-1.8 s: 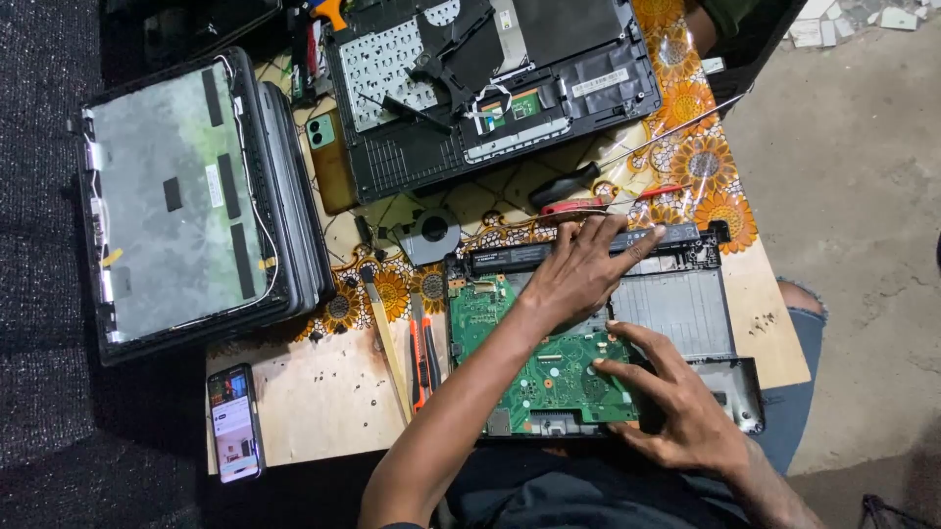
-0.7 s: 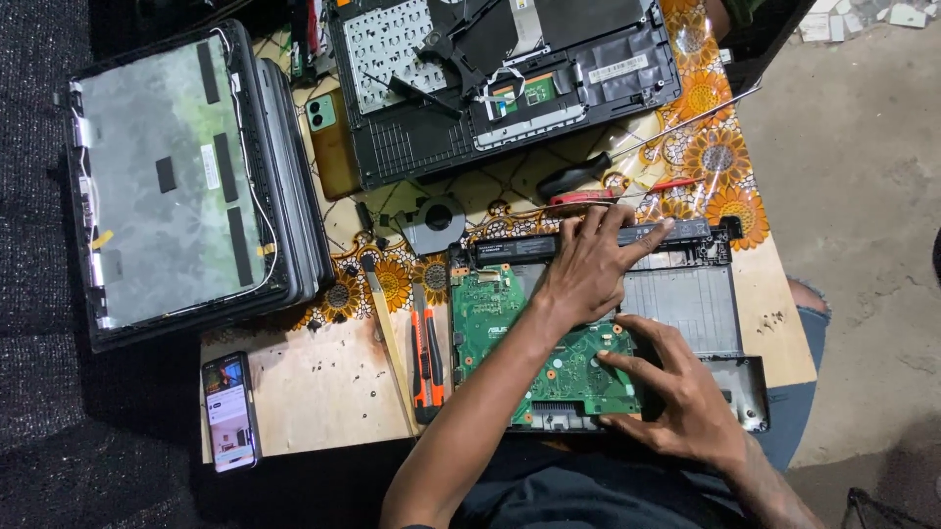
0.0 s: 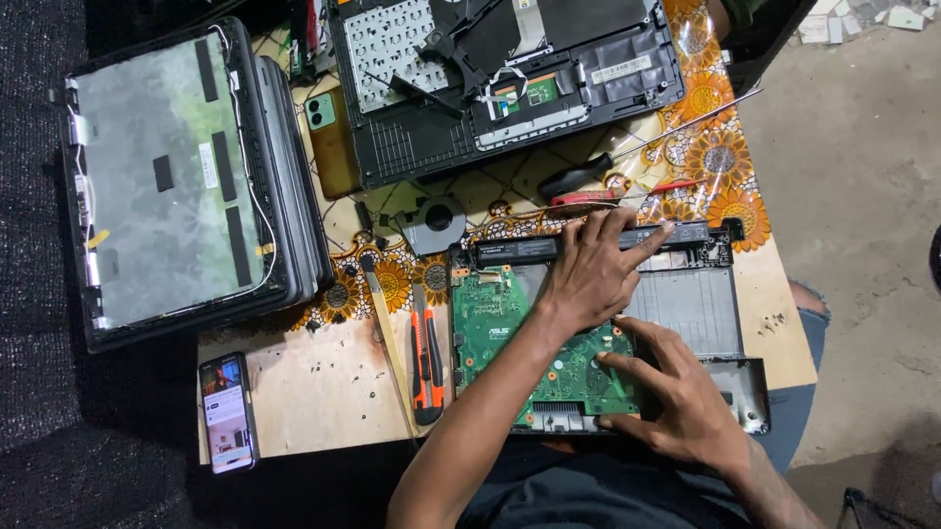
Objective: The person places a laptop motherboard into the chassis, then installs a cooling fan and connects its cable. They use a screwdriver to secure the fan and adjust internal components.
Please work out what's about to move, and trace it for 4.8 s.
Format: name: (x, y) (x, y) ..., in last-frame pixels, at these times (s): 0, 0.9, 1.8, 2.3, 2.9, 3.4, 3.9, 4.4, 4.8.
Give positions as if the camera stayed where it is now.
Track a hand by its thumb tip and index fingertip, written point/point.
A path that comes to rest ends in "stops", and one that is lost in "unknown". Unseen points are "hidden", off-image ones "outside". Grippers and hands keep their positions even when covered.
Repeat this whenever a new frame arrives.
left hand: (631, 269)/(669, 224) (634, 261)/(667, 226) (483, 420)/(467, 389) (499, 422)/(479, 390) (505, 429)/(467, 384) (506, 434)/(465, 385) (504, 435)/(463, 384) (558, 372)/(507, 322) (557, 362)/(503, 312)
right hand: (600, 420)/(599, 352) (603, 421)/(596, 356) (604, 418)/(598, 353) (602, 417)/(594, 352) (625, 417)/(599, 352) (633, 413)/(603, 352) (659, 407)/(624, 328) (668, 382)/(666, 337) (670, 382)/(662, 346)

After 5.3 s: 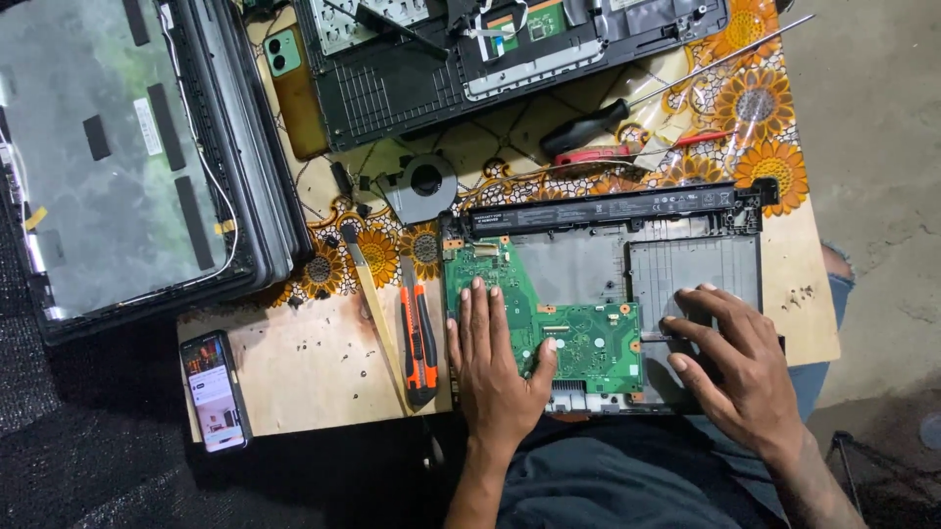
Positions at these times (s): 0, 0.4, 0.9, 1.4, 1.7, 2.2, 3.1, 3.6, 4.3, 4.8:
left hand: (549, 340)/(494, 288) (532, 326)/(476, 282) (523, 307)/(436, 272) (520, 310)/(436, 272) (516, 309)/(434, 271) (514, 309)/(434, 270) (580, 368)/(563, 328) (573, 364)/(562, 329) (572, 366)/(561, 331) (575, 371)/(566, 336)
right hand: (675, 358)/(667, 324) (662, 375)/(648, 337) (651, 386)/(637, 332) (652, 381)/(642, 330) (656, 378)/(642, 326) (653, 381)/(640, 327) (652, 377)/(651, 327) (652, 377)/(651, 326) (652, 380)/(646, 327) (542, 176)/(543, 156)

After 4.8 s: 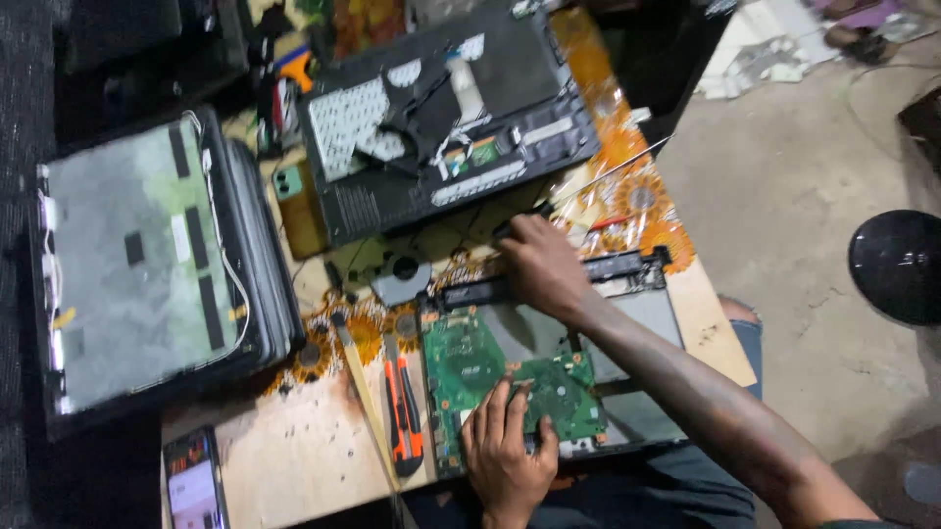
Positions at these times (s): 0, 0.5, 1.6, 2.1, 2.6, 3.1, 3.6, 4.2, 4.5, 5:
thin white cable with taped connector: (570, 235) (583, 234) (567, 358) (588, 365) (567, 367) (564, 367) (563, 368) (552, 394) stops
left hand: (541, 418)/(529, 386) (551, 413)/(535, 383) (549, 412)/(521, 377) (466, 383)/(460, 365) (443, 350)/(441, 329) (449, 356)/(430, 329) (458, 358)/(437, 338) (454, 346)/(442, 330) (454, 341)/(438, 317) (456, 343)/(438, 323)
right hand: (495, 260)/(494, 245) (496, 262)/(509, 265) (515, 390)/(493, 356) (527, 398)/(509, 367) (549, 438)/(528, 411) (589, 408)/(582, 373) (588, 408)/(583, 375) (577, 423)/(566, 400) stops

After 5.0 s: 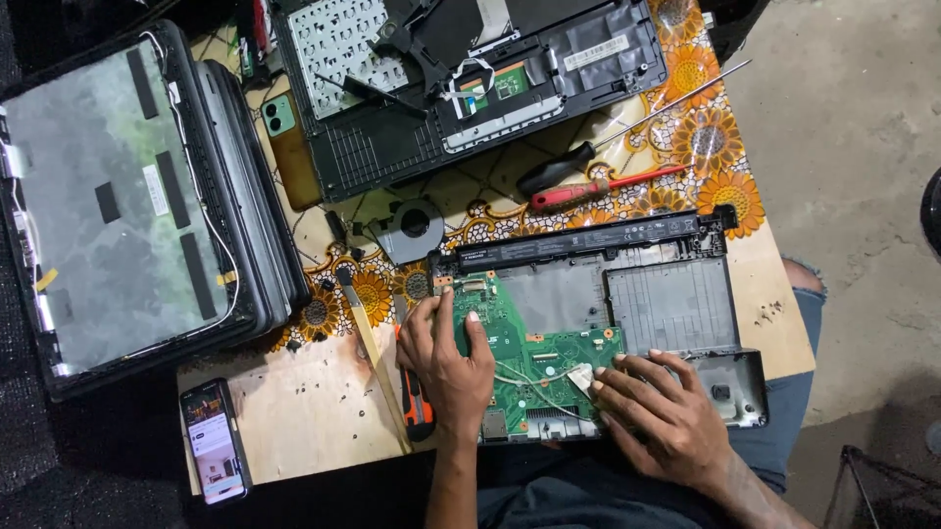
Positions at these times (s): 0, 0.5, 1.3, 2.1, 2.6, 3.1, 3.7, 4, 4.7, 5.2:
thin white cable with taped connector: (573, 375) (573, 376) (578, 379) (573, 363) (548, 385) (582, 370) (582, 366) (584, 367) stops
left hand: (470, 317)/(450, 293) (482, 323)/(454, 295) (494, 371)/(469, 325) (495, 364)/(467, 326) (498, 365)/(466, 326) (503, 365)/(465, 323) (507, 363)/(464, 321) (507, 365)/(467, 323) (509, 368)/(460, 325) (501, 369)/(454, 331)
right hand: (601, 416)/(593, 386) (600, 417)/(590, 387) (600, 415)/(589, 385) (584, 396)/(581, 363) (576, 412)/(556, 389) (626, 382)/(615, 336) (651, 354)/(634, 333) (597, 308)/(587, 305) (630, 340)/(626, 316) (701, 348)/(706, 329)

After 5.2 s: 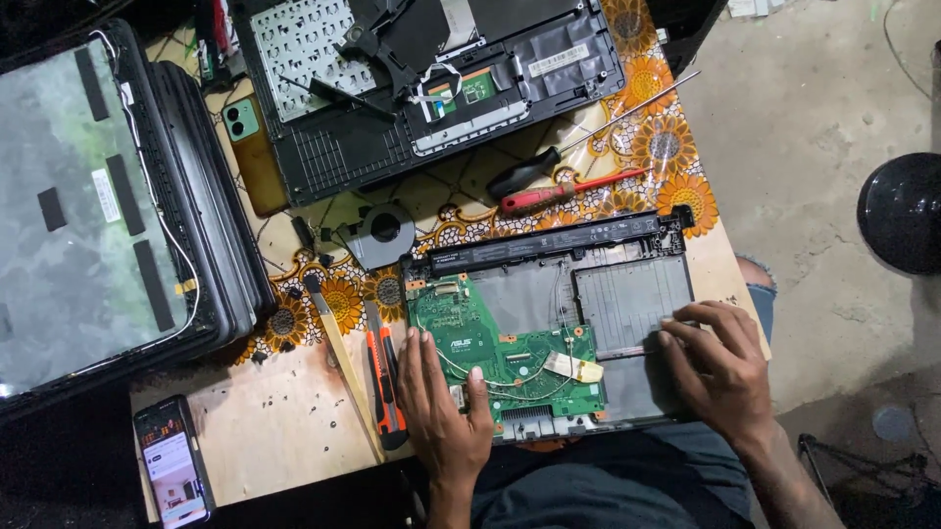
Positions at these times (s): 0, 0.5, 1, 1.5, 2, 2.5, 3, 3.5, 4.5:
left hand: (473, 370)/(425, 334) (473, 369)/(429, 333) (456, 348)/(411, 311) (467, 323)/(433, 291) (467, 315)/(434, 289) (462, 324)/(440, 296) (470, 329)/(444, 296) (456, 327)/(433, 295) (366, 281)/(360, 273)

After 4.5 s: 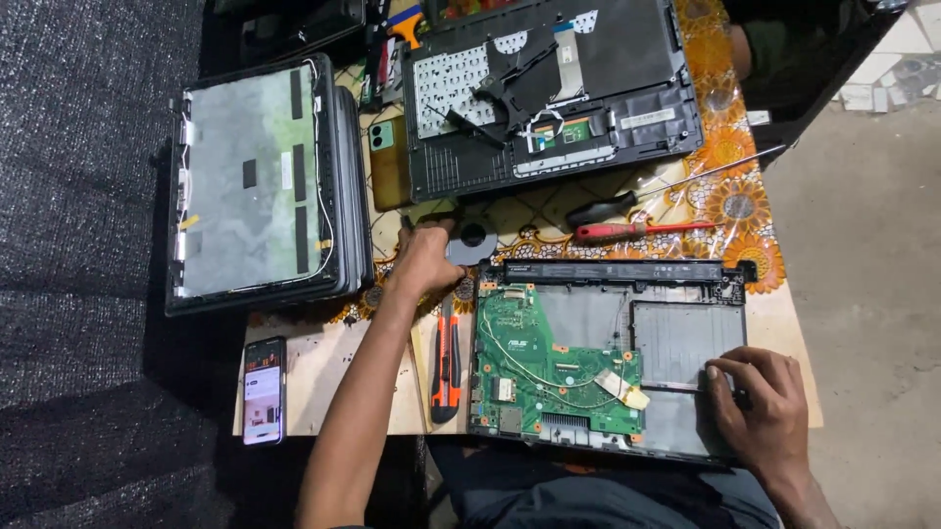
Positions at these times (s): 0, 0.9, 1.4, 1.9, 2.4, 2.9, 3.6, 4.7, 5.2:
grey laptop cooling fan: (468, 244) (520, 283) (571, 304) (587, 312) (592, 313) stops
left hand: (451, 277)/(448, 269) (521, 317)/(509, 250) (561, 340)/(564, 273) (572, 344)/(580, 281) (579, 350)/(585, 282) (553, 309)/(578, 276) (544, 311)/(578, 279) (567, 361)/(569, 329) (569, 388)/(573, 358)
right hand: (710, 370)/(714, 364) (697, 375)/(707, 354) (613, 335)/(625, 344) (651, 353)/(662, 363) (618, 341)/(618, 303) (612, 340)/(610, 309) (614, 341)/(610, 301) (618, 340)/(590, 292) (617, 343)/(595, 293)

